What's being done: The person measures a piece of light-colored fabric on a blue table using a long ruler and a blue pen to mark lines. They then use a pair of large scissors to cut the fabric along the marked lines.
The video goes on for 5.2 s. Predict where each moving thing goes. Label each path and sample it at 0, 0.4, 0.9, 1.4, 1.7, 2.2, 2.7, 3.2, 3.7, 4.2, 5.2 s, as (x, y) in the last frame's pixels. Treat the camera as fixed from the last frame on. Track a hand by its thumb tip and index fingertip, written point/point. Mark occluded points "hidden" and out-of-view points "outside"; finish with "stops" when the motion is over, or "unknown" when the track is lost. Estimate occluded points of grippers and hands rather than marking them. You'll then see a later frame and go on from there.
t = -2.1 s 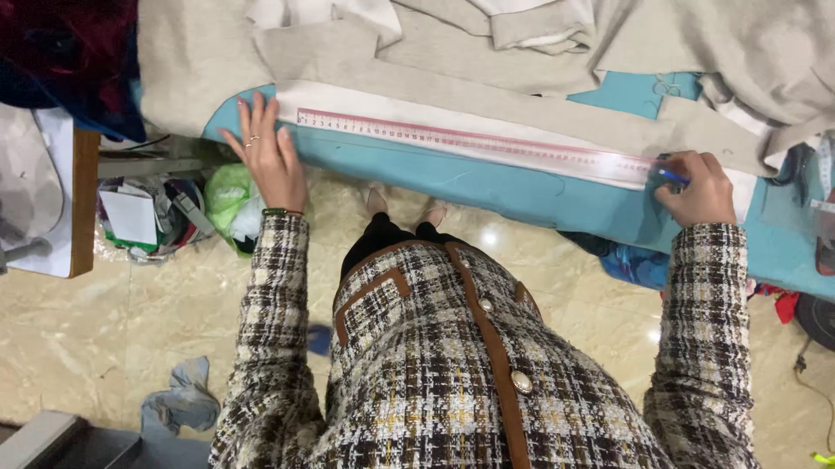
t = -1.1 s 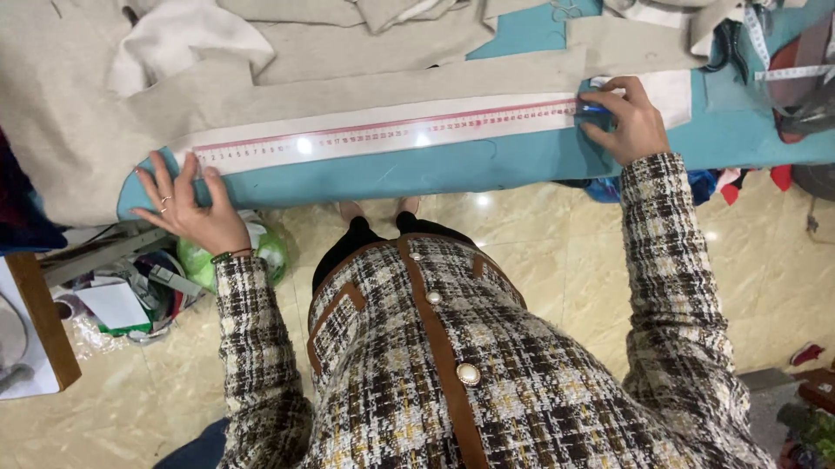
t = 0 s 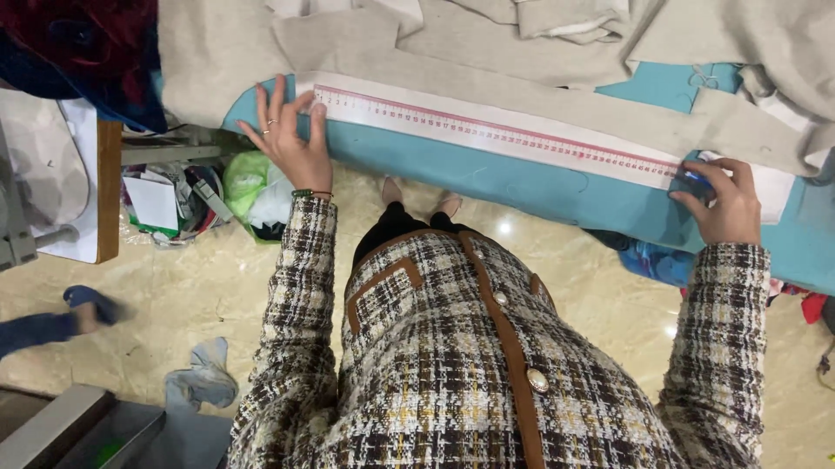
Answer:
blue pen: (694, 177) (694, 174) (695, 169) (700, 165) (695, 168) (693, 169) (696, 171) (702, 153) (696, 153) (710, 157) (345, 74)
left hand: (321, 102)/(317, 99) (302, 93)/(293, 103) (303, 86)/(294, 91) (321, 91)/(315, 73) (343, 114)/(332, 79) (347, 114)/(334, 85) (353, 113)/(340, 86) (355, 111)/(342, 83) (351, 113)/(337, 84) (356, 116)/(339, 86) (437, 168)/(413, 132)
right hand: (675, 191)/(687, 163) (676, 191)/(692, 165) (675, 188)/(694, 161) (679, 185)/(699, 157) (674, 189)/(698, 157) (672, 192)/(694, 159) (671, 191)/(696, 160) (679, 152)/(690, 151) (679, 150)/(695, 149) (688, 159)/(708, 147) (341, 69)/(331, 71)

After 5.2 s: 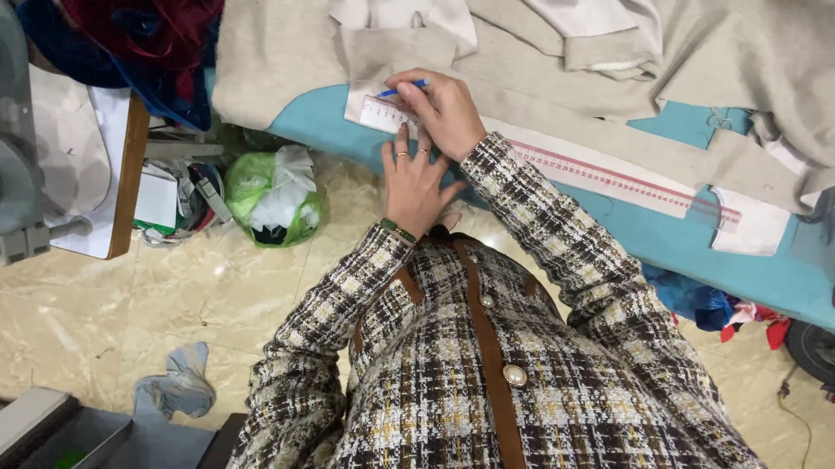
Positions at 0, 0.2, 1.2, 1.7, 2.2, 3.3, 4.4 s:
long clear ruler with red markings: (548, 162) (549, 159) (555, 165) (532, 161) (522, 157) (583, 164) (597, 169)
blue pen: (402, 87) (401, 86) (582, 152) (662, 178) (716, 182) (425, 78) (430, 63)
left hand: (469, 183)/(448, 147) (469, 185)/(452, 147) (559, 209)/(548, 165) (591, 218)/(589, 175) (588, 211)/(585, 174) (464, 153)/(430, 112) (469, 154)/(438, 109)
right hand: (401, 82)/(387, 83) (398, 81)/(386, 81) (581, 147)/(571, 145) (663, 175)/(653, 171) (722, 176)/(708, 170) (418, 72)/(414, 77) (408, 66)/(412, 77)

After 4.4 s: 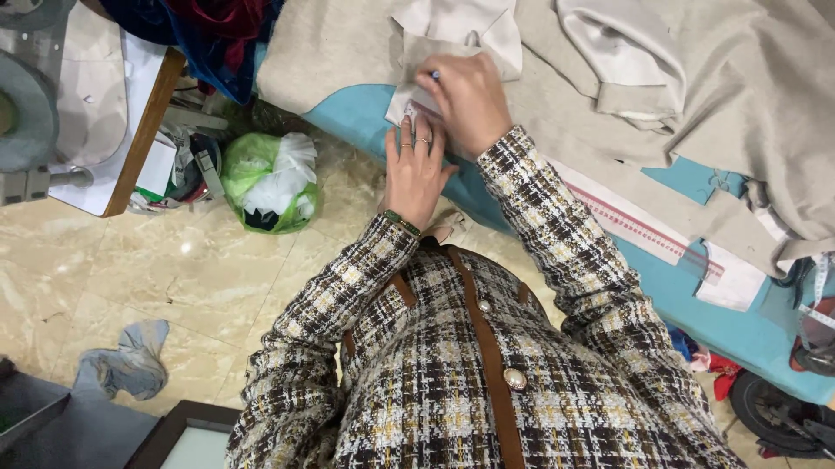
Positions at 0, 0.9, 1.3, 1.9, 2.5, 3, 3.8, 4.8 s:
long clear ruler with red markings: (571, 199) (544, 190) (531, 187) (525, 186) (524, 188) (552, 231) (604, 211) (599, 205)
blue pen: (433, 76) (626, 214) (643, 218) (624, 208) (660, 224) (638, 243) (610, 267) (664, 171)
left hand: (458, 168)/(435, 120) (518, 215)/(525, 184) (559, 238)/(577, 210) (555, 237)/(575, 210) (522, 205)/(534, 177) (556, 240)/(571, 223) (600, 219)/(612, 156) (607, 215)/(606, 157)
right hand: (413, 74)/(414, 86) (637, 207)/(623, 208) (652, 211)/(636, 211) (627, 199)/(614, 202) (660, 216)/(637, 216) (572, 245)/(585, 231) (606, 252)/(596, 243) (691, 179)/(667, 165)

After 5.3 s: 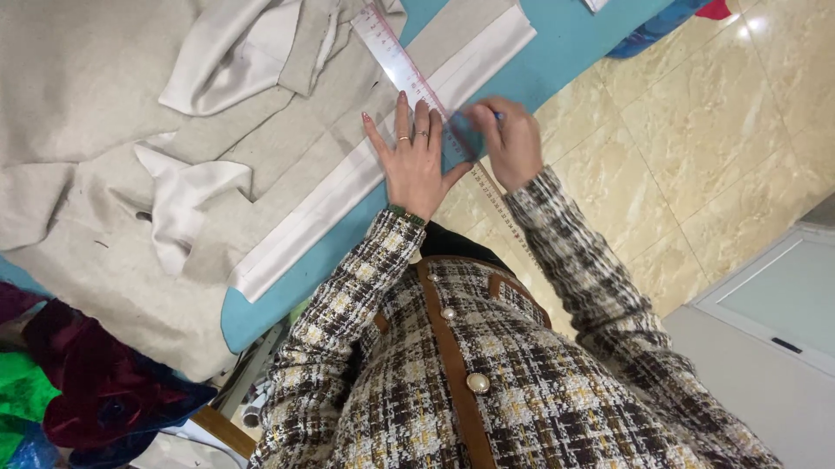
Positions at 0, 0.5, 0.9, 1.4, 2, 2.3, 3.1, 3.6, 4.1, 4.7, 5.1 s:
blue pen: (493, 116) (531, 180) (465, 106) (464, 103) (469, 98) (470, 98) (470, 98) (471, 100) (477, 100) (473, 101) (468, 100)
right hand: (473, 102)/(463, 107) (524, 174)/(509, 167) (474, 100)/(459, 101) (469, 100)/(454, 96) (475, 92)/(459, 91) (477, 91)/(459, 92) (477, 92)/(462, 92) (476, 94)/(460, 94) (481, 94)/(466, 93) (480, 95)/(462, 94) (473, 95)/(458, 94)

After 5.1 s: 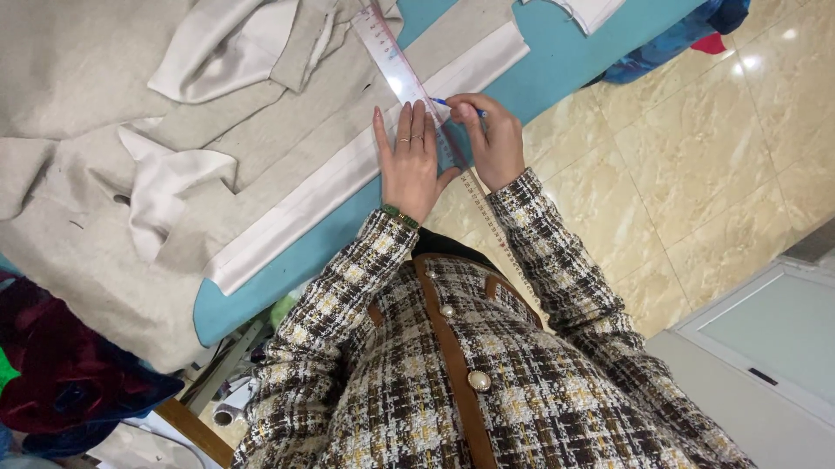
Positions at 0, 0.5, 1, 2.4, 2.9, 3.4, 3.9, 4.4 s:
long clear ruler with red markings: (455, 163) (455, 162) (455, 162) (222, 179) (292, 229) (300, 266) (305, 268) (307, 269)
blue pen: (458, 107) (476, 119) (459, 105) hidden (387, 197) (325, 184) (287, 162) (288, 165)
left hand: (458, 171)/(429, 113) (460, 171)/(430, 112) (459, 173)/(430, 113) (243, 179)/(273, 164) (294, 248)/(280, 221) (306, 275)/(288, 254) (314, 273)/(293, 253) (312, 271)/(293, 251)
right hand: (463, 103)/(448, 100) (471, 105)/(461, 116) (462, 99)/(447, 99) (420, 223)/(413, 207) (396, 202)/(377, 188) (332, 165)/(327, 182) (292, 152)/(285, 161) (289, 159)/(280, 164)

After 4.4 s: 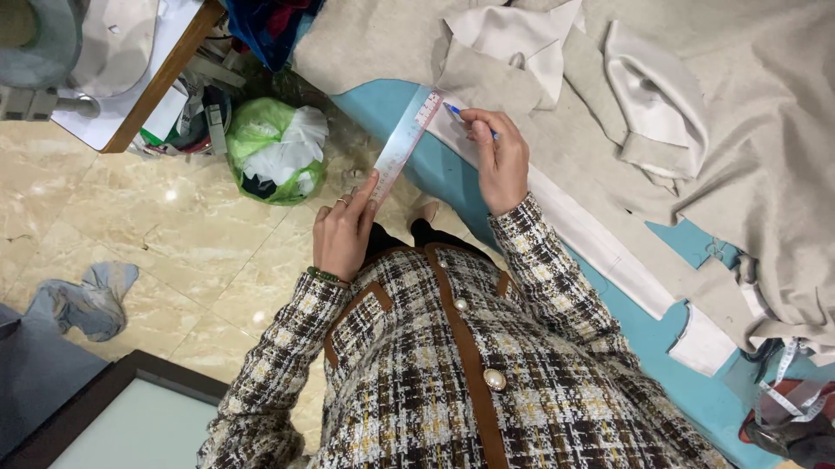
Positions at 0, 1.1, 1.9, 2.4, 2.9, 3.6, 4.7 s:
long clear ruler with red markings: (370, 198) (370, 199) (374, 196) (311, 107) (526, 128) (728, 149) (740, 158)
blue pen: (470, 120) (465, 119) (461, 123) (509, 182) (568, 255) (753, 191) (563, 38)
large beige fabric with white underside: (600, 143) (600, 143) (600, 143) (600, 143) (600, 143) (628, 165) (624, 153)
left hand: (372, 204)/(375, 175) (375, 202)/(378, 172) (375, 202)/(378, 171) (301, 155)/(260, 98) (254, 3)/(300, 17) (461, 53)/(449, 64) (482, 79)/(484, 64)
right hand: (479, 119)/(462, 112) (469, 120)/(454, 112) (462, 127)/(452, 115) (444, 209)/(430, 211) (482, 244)/(483, 208) (734, 171)/(746, 179) (527, 52)/(509, 28)

